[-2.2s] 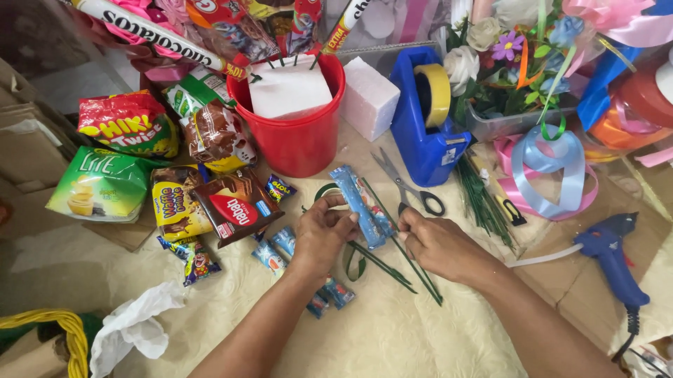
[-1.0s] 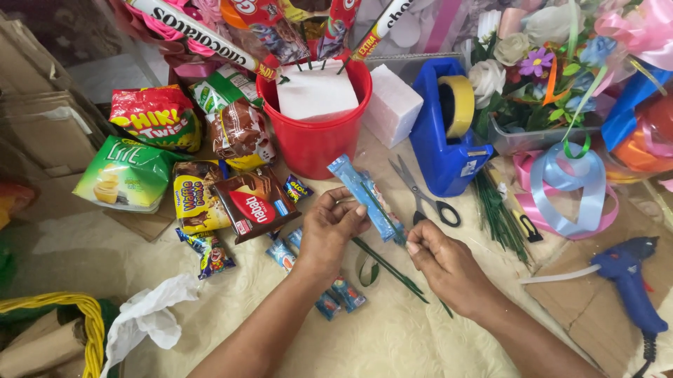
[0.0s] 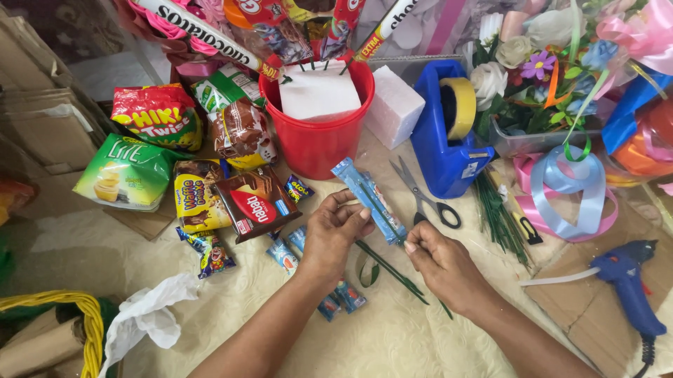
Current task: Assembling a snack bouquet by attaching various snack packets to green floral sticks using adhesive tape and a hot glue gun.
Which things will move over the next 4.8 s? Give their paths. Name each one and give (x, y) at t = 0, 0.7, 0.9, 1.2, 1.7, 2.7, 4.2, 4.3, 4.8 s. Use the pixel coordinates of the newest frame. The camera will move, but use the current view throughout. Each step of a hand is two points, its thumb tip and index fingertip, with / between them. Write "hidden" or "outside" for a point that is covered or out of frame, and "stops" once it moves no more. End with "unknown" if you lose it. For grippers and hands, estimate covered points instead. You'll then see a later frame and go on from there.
right hand: (409, 245)/(413, 255) (408, 244)/(412, 241) (409, 244)/(410, 237) (410, 245)/(410, 237) (411, 237)/(404, 227) (398, 254)/(408, 278) (488, 150)/(486, 153) (489, 137)/(494, 140) (475, 138)/(479, 144)

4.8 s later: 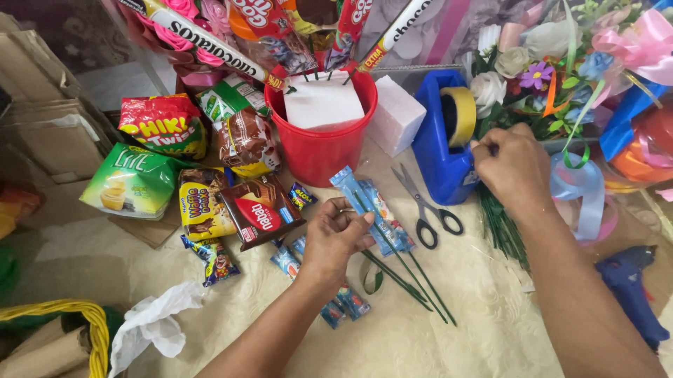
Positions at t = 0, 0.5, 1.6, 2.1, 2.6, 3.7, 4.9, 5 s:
light blue snack packet: (363, 210) (364, 210) (363, 210) (362, 210) (362, 208) (373, 252) (390, 273) (390, 272)
green floral stick: (400, 257) (399, 257) (398, 258) (396, 257) (396, 259) (350, 291) (360, 301) (361, 300)
left hand: (370, 213)/(356, 203) (371, 214)/(357, 207) (370, 216)/(360, 207) (369, 218)/(358, 208) (368, 216)/(358, 204) (377, 246)/(385, 235) (388, 270)/(408, 257) (390, 270)/(408, 255)
right hand: (475, 146)/(480, 152) (486, 153)/(485, 168) (487, 169)/(480, 189) (474, 175)/(475, 191) (476, 178)/(478, 191) (410, 236)/(408, 242) (434, 249)/(407, 237) (427, 250)/(403, 234)

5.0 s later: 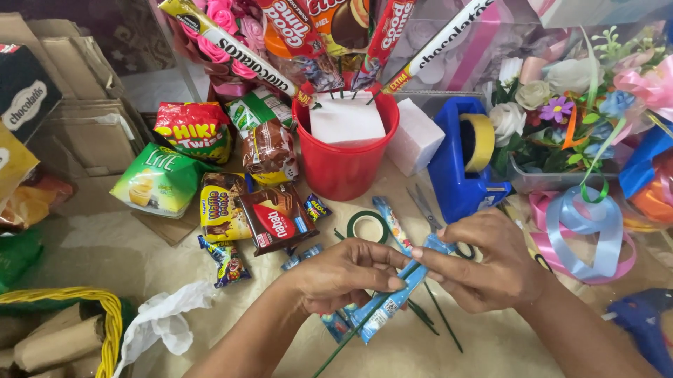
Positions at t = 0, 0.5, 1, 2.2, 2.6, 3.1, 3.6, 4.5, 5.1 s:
light blue snack packet: (401, 289) (394, 291) (402, 285) (401, 271) (392, 268) (379, 216) (363, 203) (368, 209) (362, 208)
green floral stick: (370, 314) (370, 321) (371, 322) (362, 316) (356, 314) (375, 281) (393, 260) (407, 252) (409, 251)
left hand: (400, 286)/(419, 274) (404, 286)/(413, 270) (409, 290)/(411, 274) (402, 278)/(406, 258) (402, 270)/(403, 245) (382, 227)/(377, 201) (370, 213)/(357, 198) (387, 229)/(389, 218) (382, 225)/(383, 220)
right hand: (440, 270)/(416, 252) (420, 263)/(403, 253) (416, 263)/(385, 241) (428, 266)/(416, 257) (403, 255)/(393, 238) (460, 225)/(443, 224) (395, 264)/(386, 266) (413, 257)/(399, 252) (509, 179)/(504, 180)

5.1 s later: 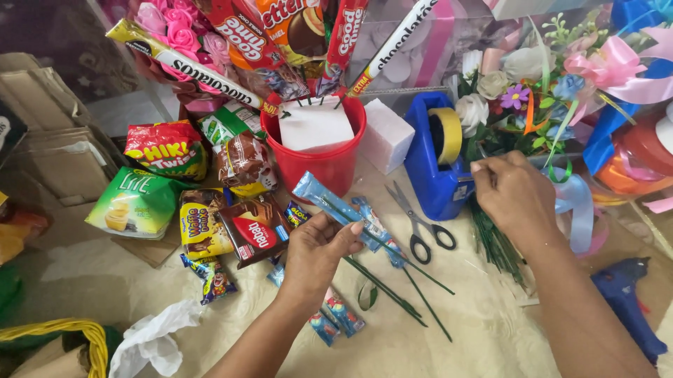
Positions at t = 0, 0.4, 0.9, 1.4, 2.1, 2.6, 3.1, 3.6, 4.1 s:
light blue snack packet: (339, 210) (338, 210) (338, 210) (340, 211) (339, 209) (337, 209) (321, 203) (312, 203) (315, 205)
green floral stick: (388, 247) (387, 247) (388, 246) (388, 248) (387, 247) (386, 246) (376, 231) (362, 218) (363, 217)
left hand: (359, 225)/(361, 219) (359, 225)/(361, 217) (360, 225)/(361, 219) (362, 226)/(363, 218) (361, 224)/(362, 222) (359, 225)/(360, 218) (350, 212)/(344, 206) (338, 204)/(332, 201) (341, 206)/(334, 201)
right hand: (479, 167)/(476, 169) (462, 163)/(465, 172) (471, 161)/(470, 178) (468, 187)/(473, 200) (462, 190)/(471, 205) (466, 193)/(472, 208) (432, 221)/(427, 234) (371, 226)/(363, 227) (366, 225)/(357, 225)

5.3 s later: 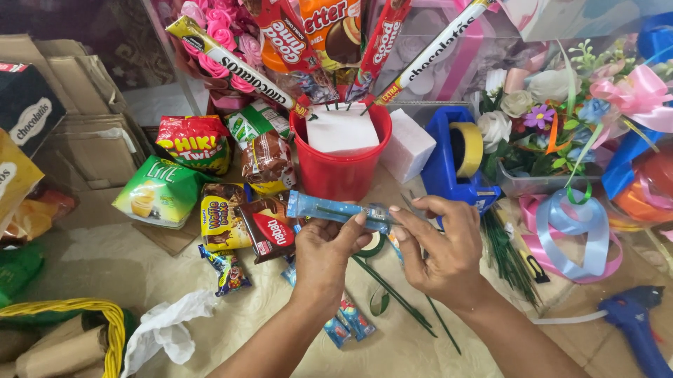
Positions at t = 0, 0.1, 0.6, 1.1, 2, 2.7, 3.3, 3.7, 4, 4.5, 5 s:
light blue snack packet: (339, 212) (338, 211) (340, 211) (342, 213) (343, 220) (347, 224) (345, 220) (345, 221) (348, 221) stops
green floral stick: (388, 222) (388, 220) (389, 219) (389, 219) (391, 221) (394, 224) (392, 223) (393, 225) (395, 229) (396, 234) (394, 235)
left hand: (362, 214)/(361, 211) (359, 211)/(357, 210) (358, 210)/(357, 211) (359, 212)/(360, 212) (364, 217)/(365, 219) (371, 223)/(372, 221) (370, 220)/(368, 218) (371, 221)/(370, 217) (379, 229)/(378, 215) (383, 231)/(380, 220) (377, 226)/(375, 220)
right hand: (401, 224)/(395, 208) (400, 230)/(390, 221) (394, 232)/(380, 222) (397, 234)/(378, 226) (391, 232)/(387, 211) (399, 223)/(391, 201) (399, 227)/(390, 206) (392, 235)/(385, 211) (396, 232)/(387, 215) (400, 231)/(389, 222) (383, 242)/(394, 230)

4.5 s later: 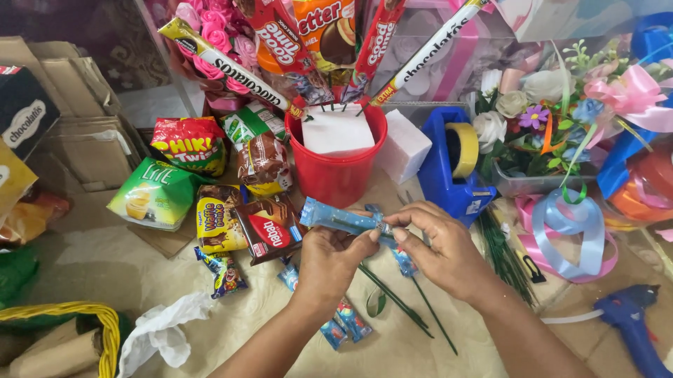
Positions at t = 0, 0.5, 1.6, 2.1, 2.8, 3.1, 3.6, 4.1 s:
light blue snack packet: (347, 222) (345, 217) (336, 206) (337, 195) (346, 203) (352, 205) stops
green floral stick: (391, 235) (389, 236) (382, 232) (379, 233) (391, 249) (399, 259) stops
left hand: (378, 231)/(376, 220) (372, 227)/(370, 221) (362, 216)/(355, 202) (361, 213)/(354, 197) (368, 225)/(367, 213) (373, 230)/(373, 217) stops
right hand: (395, 232)/(385, 223) (379, 243)/(389, 231) (390, 241)/(381, 233) (382, 236)/(384, 264) (500, 194)/(496, 189) (485, 180)/(485, 194) (483, 181)/(477, 183) (491, 192)/(484, 203)

